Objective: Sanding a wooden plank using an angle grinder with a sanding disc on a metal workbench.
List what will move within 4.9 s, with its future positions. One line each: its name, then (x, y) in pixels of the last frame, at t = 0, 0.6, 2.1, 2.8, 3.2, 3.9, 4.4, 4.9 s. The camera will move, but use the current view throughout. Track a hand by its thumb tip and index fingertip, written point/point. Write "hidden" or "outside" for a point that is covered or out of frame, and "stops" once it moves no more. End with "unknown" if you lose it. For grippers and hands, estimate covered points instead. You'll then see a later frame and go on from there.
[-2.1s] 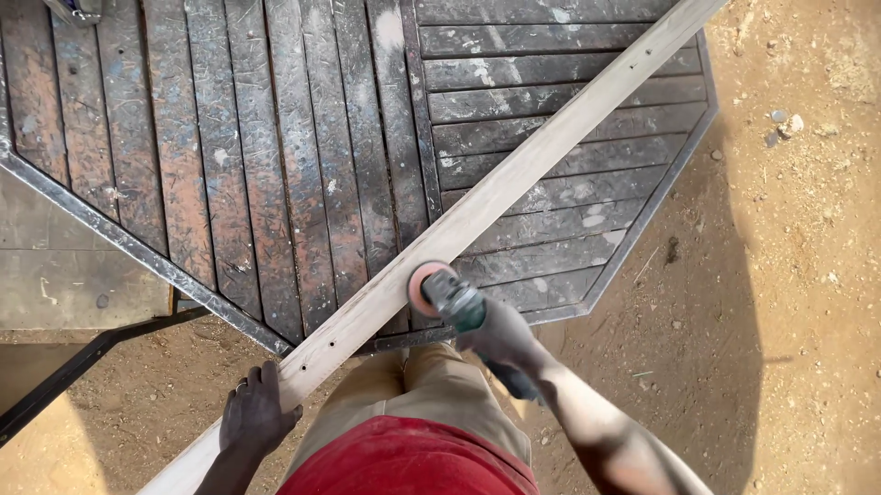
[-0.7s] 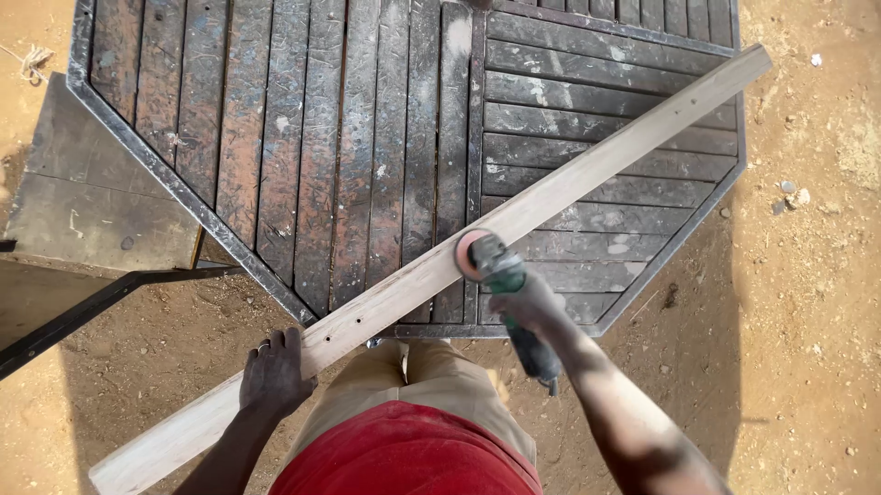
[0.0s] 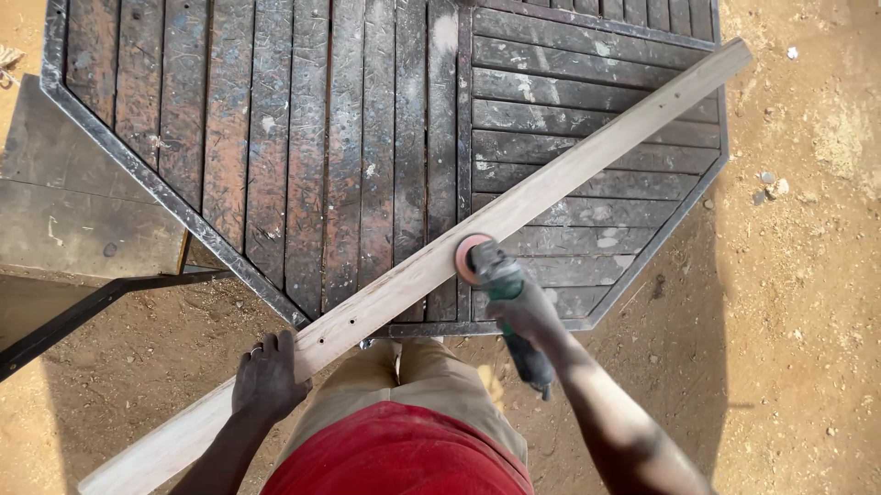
long pale wooden plank: (434, 269) (433, 268) (465, 248) (462, 242) (463, 243) (457, 246) (453, 247) (464, 242)
green angle grinder with sanding disc: (509, 297) (558, 253) (640, 197) (678, 173) (599, 246) (591, 235) (644, 193) (660, 181)
left hand: (307, 382)/(288, 344) (310, 381)/(291, 345) (457, 279)/(430, 241) (452, 276)/(422, 245) (455, 276)/(426, 243) (449, 280)/(419, 247) stops
right hand: (490, 317)/(492, 307) (533, 258)/(543, 251) (617, 198)/(623, 201) (661, 170)/(666, 170) (586, 265)/(587, 255) (582, 259)/(583, 245) (625, 205)/(629, 197) (639, 184)/(647, 184)

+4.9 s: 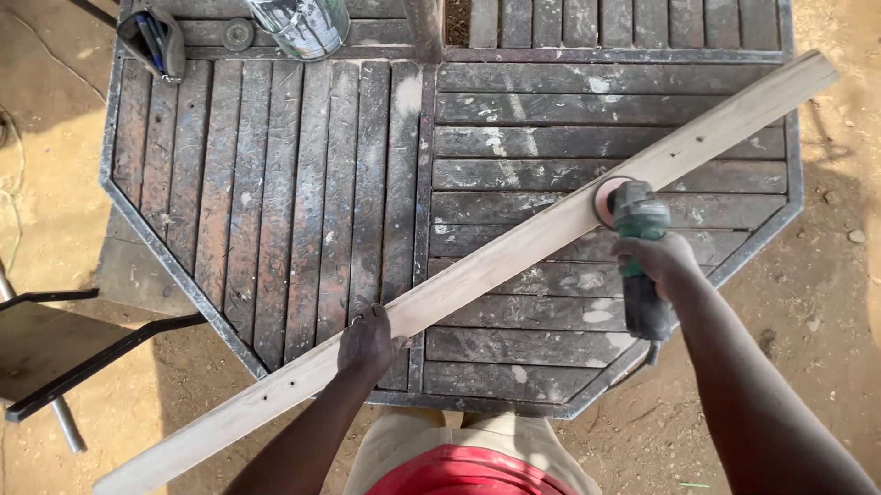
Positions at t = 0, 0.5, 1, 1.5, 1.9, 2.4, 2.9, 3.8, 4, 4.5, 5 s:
long pale wooden plank: (424, 305) (407, 314) (404, 316) (406, 314) (406, 316) (394, 322) (404, 317) (393, 323) (396, 322) (393, 324) (399, 319)
green angle grinder with sanding disc: (640, 250) (533, 318) (550, 316) (592, 288) (503, 356) (450, 377) (572, 310) (387, 392) (374, 404) (405, 412) (446, 386)
left hand: (403, 342)/(374, 309) (410, 340)/(377, 309) (414, 342)/(379, 310) (405, 344)/(376, 305) (380, 363)/(366, 314) (357, 377)/(346, 326) (295, 421)/(259, 371) (276, 422)/(260, 377) stops
right hand: (609, 255)/(627, 252) (508, 339)/(521, 327) (525, 329)/(534, 321) (563, 287)/(580, 285) (481, 374)/(493, 361) (425, 412)/(444, 381) (544, 312)/(562, 305) (364, 421)/(386, 397) (351, 430)/(369, 406) (380, 430)/(398, 411) (420, 397)/(434, 386)

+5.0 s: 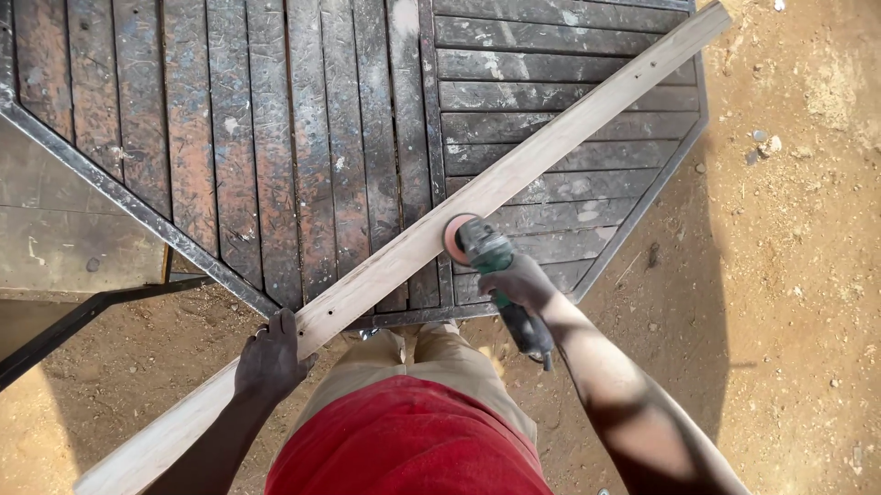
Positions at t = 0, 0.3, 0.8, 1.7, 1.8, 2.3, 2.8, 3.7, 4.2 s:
long pale wooden plank: (424, 239) (423, 240) (424, 241) (426, 241) (422, 241) (444, 228) (459, 230) (464, 239) (467, 238)
green angle grinder with sanding disc: (501, 278) (498, 275) (465, 305) (493, 281) (538, 247) (612, 228) (661, 308) (772, 169) (736, 104)
left hand: (314, 362)/(284, 315) (314, 363)/(285, 315) (314, 359)/(284, 312) (314, 359)/(283, 314) (315, 359)/(282, 315) (441, 269)/(420, 220) (458, 265)/(481, 207) (465, 204)/(455, 220) (461, 201)/(452, 220)
right hand: (479, 292)/(487, 282) (479, 290)/(484, 281) (453, 329)/(459, 317) (479, 302)/(485, 284) (521, 265)/(525, 252) (592, 229)/(598, 224) (637, 307)/(646, 302) (753, 179)/(764, 161) (714, 114)/(729, 100)

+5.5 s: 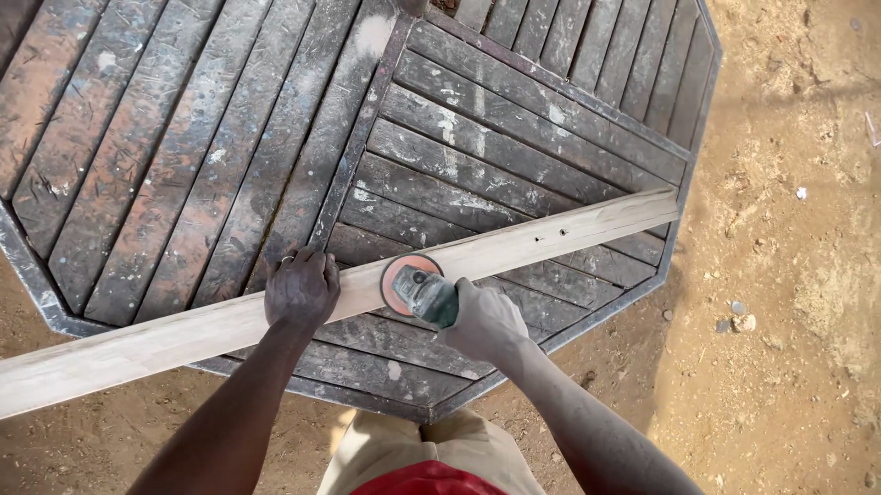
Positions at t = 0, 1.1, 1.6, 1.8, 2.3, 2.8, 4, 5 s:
long pale wooden plank: (296, 308) (314, 303) (320, 304) (319, 305) (320, 303) (319, 304) (322, 303) (301, 310)
green angle grinder with sanding disc: (452, 311) (467, 252) (743, 200) (782, 192) (706, 211) (734, 197) (745, 201) (626, 216)
left hand: (329, 257)/(322, 271) (309, 270)/(304, 265) stops
right hand: (442, 335)/(460, 302) (464, 281)/(467, 260) (717, 211)/(730, 205) (751, 199)/(761, 196) (687, 226)/(693, 221) (711, 208)/(730, 204) (723, 211)/(733, 210) (614, 235)/(613, 229)

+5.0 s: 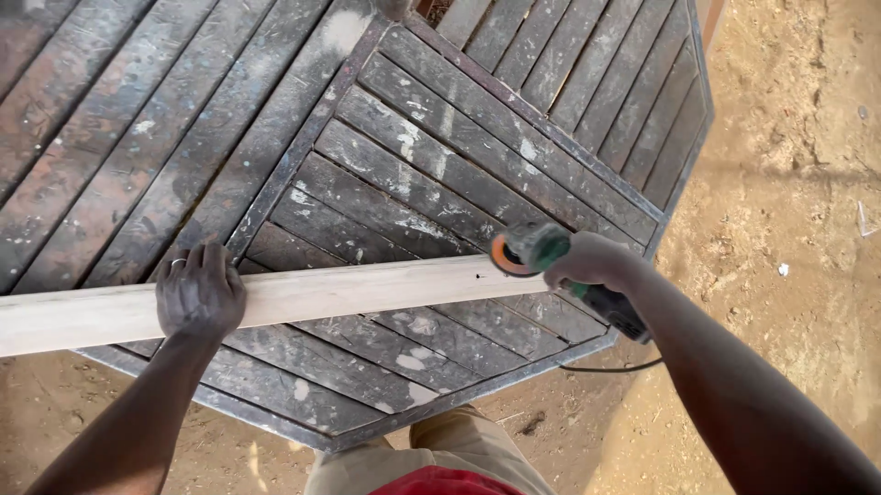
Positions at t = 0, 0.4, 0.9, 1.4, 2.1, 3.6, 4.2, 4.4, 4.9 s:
long pale wooden plank: (207, 305) (217, 306) (208, 309) (198, 308) (159, 312) (150, 311) (147, 309) (156, 309) (159, 309)
green angle grinder with sanding disc: (571, 269) (550, 271) (433, 276) (476, 343) (426, 382) (408, 344) (323, 348) (489, 345) (281, 386)
left hand: (222, 268)/(223, 264) (222, 266)/(216, 263) (195, 254)/(192, 248) (231, 252)/(223, 262) (89, 266)/(26, 237) (74, 271)/(37, 236) (74, 275)/(37, 231) (79, 275)/(39, 234) (69, 279)/(31, 236)
right hand: (555, 288)/(556, 280) (523, 295)/(534, 284) (413, 312)/(427, 290) (445, 373)/(476, 342) (395, 415)/(422, 370) (377, 375)/(411, 345) (294, 376)/(331, 342) (460, 363)/(494, 341) (260, 425)/(285, 375)

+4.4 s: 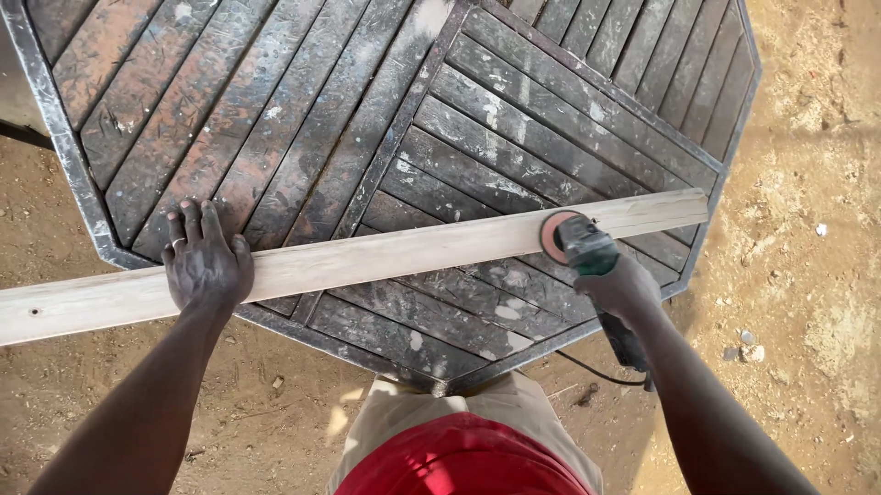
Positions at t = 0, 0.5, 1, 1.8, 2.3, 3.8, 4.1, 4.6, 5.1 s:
long pale wooden plank: (296, 269) (299, 269) (306, 268) (303, 268) (305, 267) (387, 248) stops
green angle grinder with sanding disc: (600, 275) (434, 315) (615, 292) (565, 308) (592, 312) (669, 287) (651, 293) (713, 258) (680, 266)
left hand: (240, 239)/(204, 206) (236, 241)/(202, 207) (236, 240)/(206, 207) (238, 238)/(207, 206) (238, 239)/(211, 207) (480, 195)/(442, 181) stops
right hand: (578, 292)/(600, 274) (428, 343)/(431, 308) (591, 294)/(595, 288) (545, 318)/(554, 308) (570, 320)/(579, 312) (649, 281)/(658, 287) (627, 291)/(635, 291) (691, 251)/(702, 252) (660, 268)/(663, 267)

